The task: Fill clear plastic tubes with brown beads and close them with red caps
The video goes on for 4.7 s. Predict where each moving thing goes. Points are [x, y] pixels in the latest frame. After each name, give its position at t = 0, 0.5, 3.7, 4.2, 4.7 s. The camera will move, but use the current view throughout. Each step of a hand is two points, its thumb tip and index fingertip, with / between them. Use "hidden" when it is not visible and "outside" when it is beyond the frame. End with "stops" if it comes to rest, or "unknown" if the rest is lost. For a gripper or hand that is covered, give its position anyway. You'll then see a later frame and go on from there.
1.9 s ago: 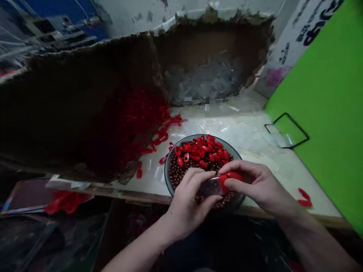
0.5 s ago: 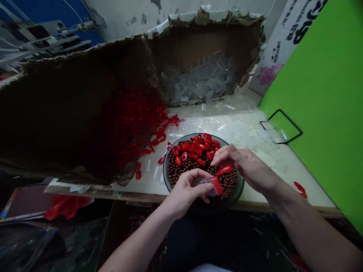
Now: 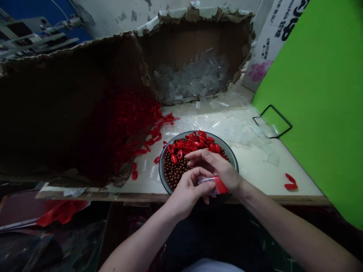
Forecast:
left hand: [219, 183]/[215, 179] [224, 188]/[218, 181] unknown
right hand: [204, 150]/[187, 160] [231, 144]/[211, 147] unknown

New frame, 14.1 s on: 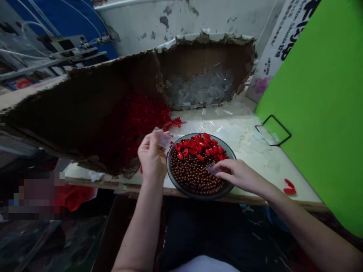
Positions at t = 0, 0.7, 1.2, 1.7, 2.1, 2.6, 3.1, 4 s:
clear plastic tube: [212, 168] [200, 166] [201, 165] [194, 162] [199, 168] [194, 168] [189, 154] [200, 162]
left hand: [163, 132]/[167, 135] [158, 162]/[158, 160] [175, 161]/[177, 155] [193, 163]/[191, 158] [200, 175]/[202, 161] [196, 180]/[197, 162] [192, 158]/[190, 152] [201, 163]/[202, 158]
right hand: [217, 170]/[213, 169] [202, 170]/[199, 167] [200, 172]/[199, 165] [211, 166]/[207, 164] [210, 169]/[202, 159] [213, 173]/[209, 170] [223, 156]/[223, 156] [207, 155]/[207, 147]

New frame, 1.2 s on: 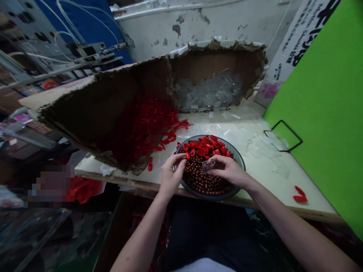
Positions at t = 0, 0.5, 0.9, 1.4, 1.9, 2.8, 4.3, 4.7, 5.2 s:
clear plastic tube: [209, 165] [203, 161] [208, 167] [203, 167] [198, 154] [208, 162] [210, 162] [210, 161] [217, 170]
red plastic cap: hidden hidden hidden hidden hidden [216, 151] [216, 153] [215, 154] [223, 162]
left hand: [184, 160]/[186, 155] [202, 163]/[200, 158] [208, 174]/[211, 161] [205, 179]/[206, 162] [201, 158]/[198, 152] [210, 163]/[210, 158] [215, 160]/[213, 158] [214, 159]/[212, 157] [219, 164]/[219, 164]
right hand: [208, 172]/[207, 166] [218, 167]/[214, 165] [219, 169]/[211, 159] [221, 174]/[217, 170] [230, 158]/[230, 159] [216, 156]/[215, 148] [220, 161]/[215, 149] [218, 162]/[215, 148] [219, 136]/[206, 141]

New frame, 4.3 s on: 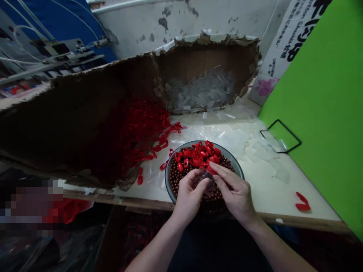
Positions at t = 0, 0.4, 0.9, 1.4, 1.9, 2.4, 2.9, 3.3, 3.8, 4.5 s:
clear plastic tube: [204, 180] [205, 179] [213, 192] [216, 199] [211, 201] hidden hidden hidden hidden hidden
red plastic cap: [211, 169] [210, 170] [219, 182] [225, 192] [224, 199] [106, 215] hidden hidden hidden hidden
clear plastic tube: hidden hidden hidden hidden hidden hidden [253, 170] [220, 176] [202, 180] [202, 177]
left hand: [210, 178]/[208, 173] [209, 177]/[207, 172] [215, 185]/[215, 183] [221, 187]/[216, 192] [222, 198]/[218, 202] [114, 219]/[109, 225] [134, 199]/[120, 191] [187, 180]/[185, 166] [185, 179]/[190, 166] [205, 187]/[203, 167]
right hand: [216, 178]/[210, 165] [214, 179]/[210, 164] [214, 149]/[199, 155] [203, 160]/[194, 157] [217, 159]/[198, 158] [274, 171]/[284, 165] [238, 177]/[240, 169] [221, 177]/[219, 176] [204, 186]/[199, 184] [210, 179]/[204, 169]

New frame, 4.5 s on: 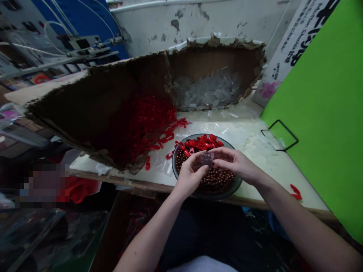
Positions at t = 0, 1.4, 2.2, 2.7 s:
clear plastic tube: [206, 159] [208, 164] [208, 168] [209, 167]
red plastic cap: hidden [220, 150] [216, 161] [216, 163]
left hand: [209, 167]/[208, 152] [212, 166]/[214, 160] [211, 170]/[215, 166] [211, 166]/[215, 167]
right hand: [214, 161]/[209, 154] [220, 158]/[218, 153] [213, 171]/[215, 165] [217, 168]/[213, 162]

